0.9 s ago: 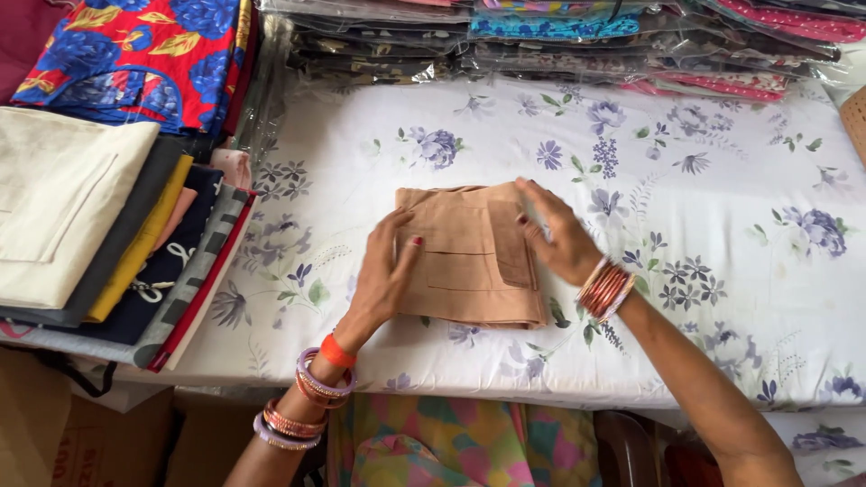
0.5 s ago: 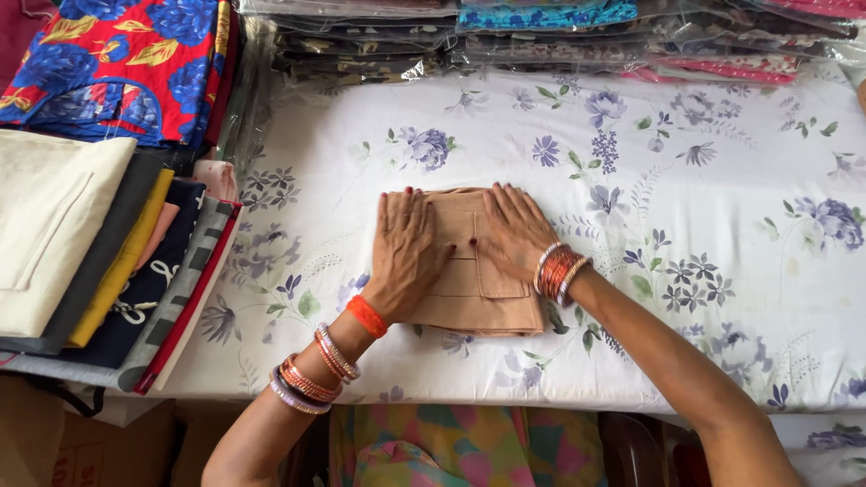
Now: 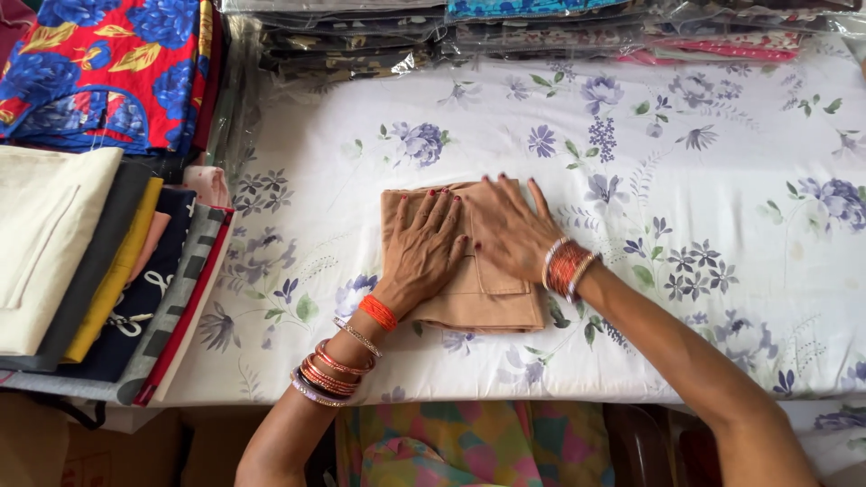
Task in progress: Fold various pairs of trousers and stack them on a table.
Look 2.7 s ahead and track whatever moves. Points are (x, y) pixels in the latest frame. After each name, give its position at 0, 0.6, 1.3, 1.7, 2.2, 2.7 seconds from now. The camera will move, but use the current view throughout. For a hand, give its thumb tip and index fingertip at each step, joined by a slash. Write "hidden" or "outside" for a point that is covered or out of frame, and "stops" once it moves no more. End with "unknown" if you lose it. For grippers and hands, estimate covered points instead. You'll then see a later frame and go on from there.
left hand: (462, 238)/(453, 197) (467, 225)/(458, 194) (554, 220)/(558, 179) (551, 190)/(555, 156) (505, 239)/(507, 188) (406, 182)/(382, 147)
right hand: (475, 245)/(467, 192) (501, 378)/(488, 315) (460, 336)/(445, 289) (453, 356)/(420, 299) stops

